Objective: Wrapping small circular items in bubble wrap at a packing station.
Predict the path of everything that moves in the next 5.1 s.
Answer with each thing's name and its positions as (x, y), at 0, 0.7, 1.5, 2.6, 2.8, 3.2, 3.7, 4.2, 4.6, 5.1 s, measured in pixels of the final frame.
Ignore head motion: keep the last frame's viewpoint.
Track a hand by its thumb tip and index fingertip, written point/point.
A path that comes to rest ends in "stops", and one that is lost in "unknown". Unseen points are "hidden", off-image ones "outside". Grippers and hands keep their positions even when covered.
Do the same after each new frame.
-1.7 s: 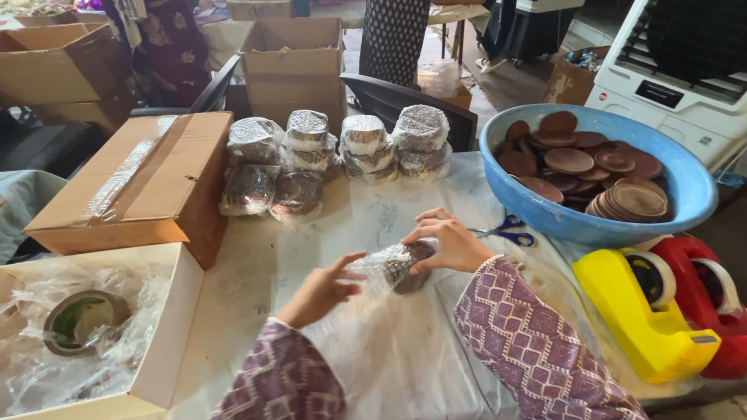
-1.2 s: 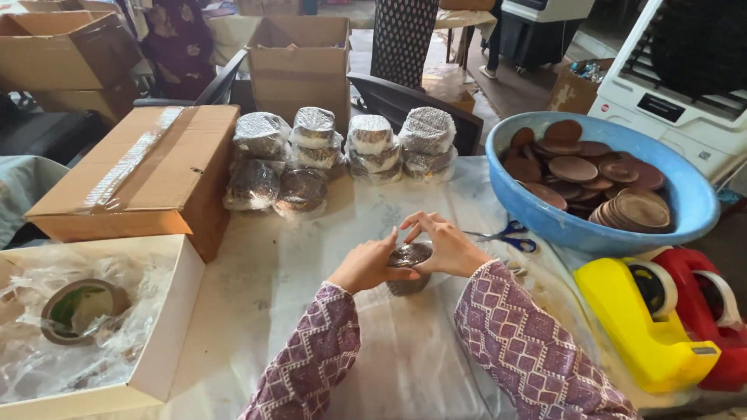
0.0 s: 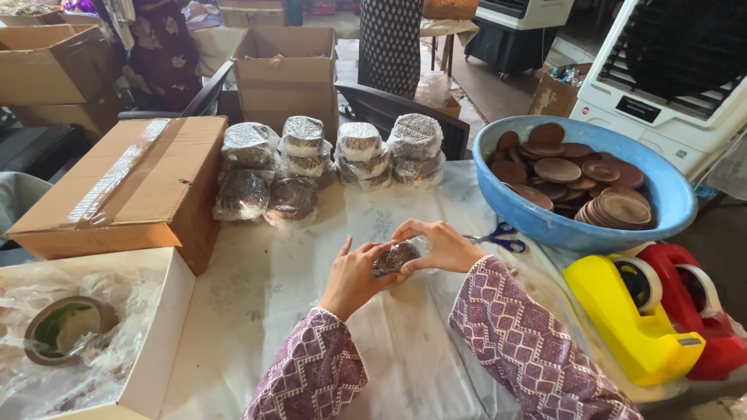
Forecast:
left hand: (400, 276)/(389, 244) (393, 272)/(392, 244) (401, 293)/(403, 266) (397, 311)/(403, 275) (389, 260)/(385, 234) (401, 275)/(387, 239) (398, 273)/(387, 238) (403, 274)/(390, 238) stops
right hand: (405, 271)/(398, 235) (403, 273)/(400, 249) (408, 259)/(405, 247) (409, 276)/(398, 253) (414, 284)/(398, 256) (414, 284)/(396, 257) (743, 310)/(740, 290) (699, 319)/(707, 317) (683, 299)/(679, 312) (675, 301)/(671, 301)

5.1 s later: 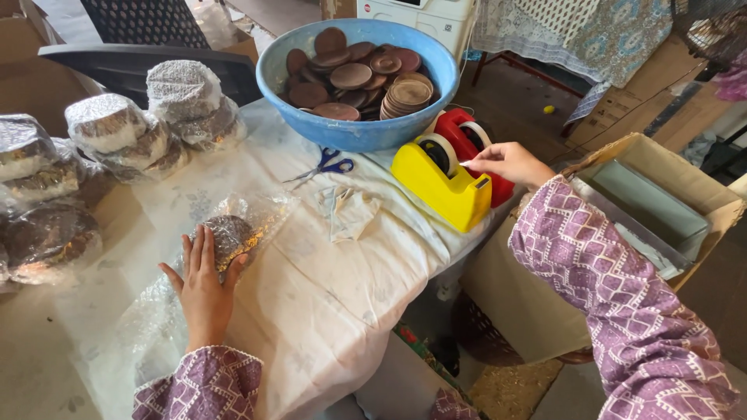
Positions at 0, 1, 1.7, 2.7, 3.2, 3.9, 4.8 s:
strip of clear tape: (466, 165) (495, 195) (394, 226) (236, 237) (236, 234) (233, 242) (241, 242)
right hand: (474, 166)/(473, 166) (490, 199)/(506, 193) (393, 236)/(401, 222) (232, 242)/(242, 231) (234, 238)/(243, 227) (232, 246)/(241, 236) (239, 245)/(246, 232)

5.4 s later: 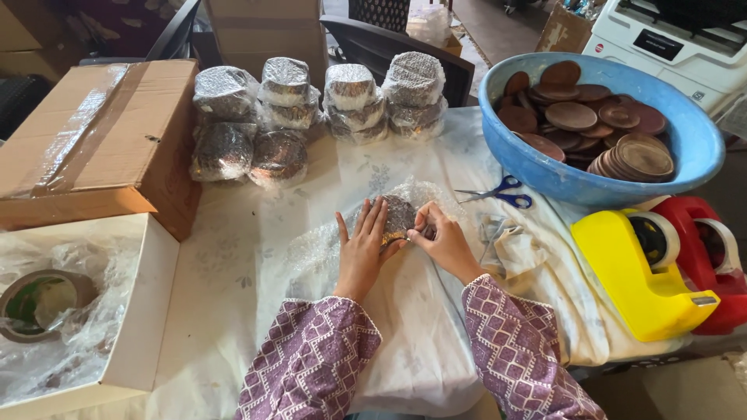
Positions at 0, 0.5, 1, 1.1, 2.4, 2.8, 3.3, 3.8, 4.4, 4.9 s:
left hand: (405, 243)/(382, 202) (406, 243)/(382, 202) (405, 244)/(383, 203) (405, 243)/(384, 203) (404, 251)/(382, 205) (402, 250)/(381, 204) (405, 245)/(382, 203) (409, 255)/(382, 202) stops
right hand: (410, 233)/(420, 224) (408, 234)/(422, 227) (408, 235)/(420, 228) (411, 236)/(420, 229) (411, 235)/(426, 235) (414, 236)/(426, 237) (411, 233)/(423, 237) (398, 241)/(418, 242) (405, 242)/(424, 243) (403, 245)/(426, 247)

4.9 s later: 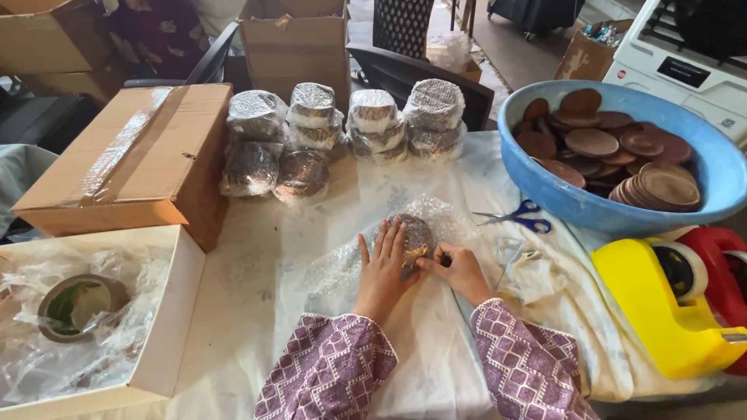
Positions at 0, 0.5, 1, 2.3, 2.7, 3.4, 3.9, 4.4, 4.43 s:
left hand: (422, 273)/(400, 224) (429, 272)/(399, 222) (410, 300)/(374, 247) (412, 281)/(402, 230) (400, 243)/(391, 216) (374, 224)/(367, 222) (378, 235)/(377, 228) (401, 248)/(374, 231) (405, 252)/(374, 229)
right hand: (419, 263)/(441, 266) (417, 260)/(437, 263) (436, 237)/(454, 248) (432, 234)/(449, 207) (439, 232)/(451, 236) (439, 231)/(431, 233) (435, 231)/(437, 220) (421, 260)/(444, 221) (422, 263)/(443, 223)

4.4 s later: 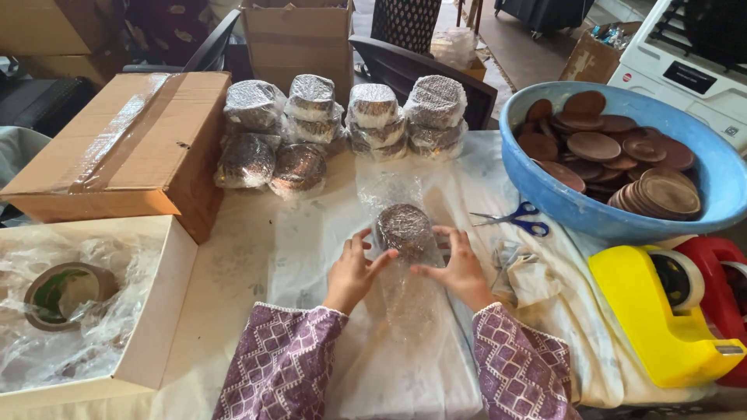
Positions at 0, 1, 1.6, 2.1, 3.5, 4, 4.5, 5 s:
left hand: (395, 254)/(366, 229) (406, 262)/(393, 234) (396, 256)/(389, 239) (387, 251)/(382, 240) (381, 249)/(374, 250) (383, 248)/(373, 252) (385, 247)/(368, 214) (364, 230)/(325, 208)
right hand: (412, 266)/(436, 226) (433, 257)/(439, 256) (435, 258)/(439, 258) (429, 271)/(439, 253) (431, 268)/(436, 264) (430, 265)/(443, 265) (427, 243)/(436, 224) (455, 233)/(482, 198)

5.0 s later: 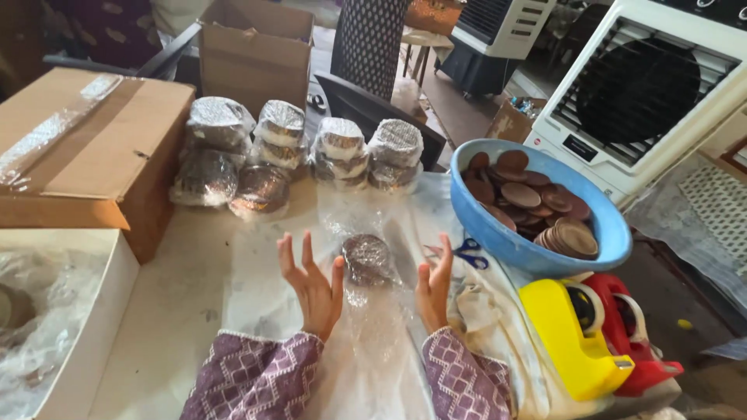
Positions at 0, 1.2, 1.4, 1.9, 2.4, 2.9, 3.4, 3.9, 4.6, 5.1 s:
left hand: (340, 258)/(305, 234) (406, 312)/(395, 302) (393, 305)/(389, 255) (402, 355)/(387, 349) (372, 357)/(377, 352) (372, 343)/(378, 331) (386, 334)/(385, 330) (328, 317)/(355, 307) (398, 313)/(389, 293) (380, 317)/(374, 297)
right hand: (424, 265)/(445, 234) (438, 294)/(509, 306) (414, 289)/(410, 286) (407, 290)/(404, 280) (405, 301)/(400, 289) (407, 312)/(395, 300) (402, 313)/(394, 304) (399, 313)/(391, 305) (401, 306)/(398, 293) (398, 308)/(398, 297)

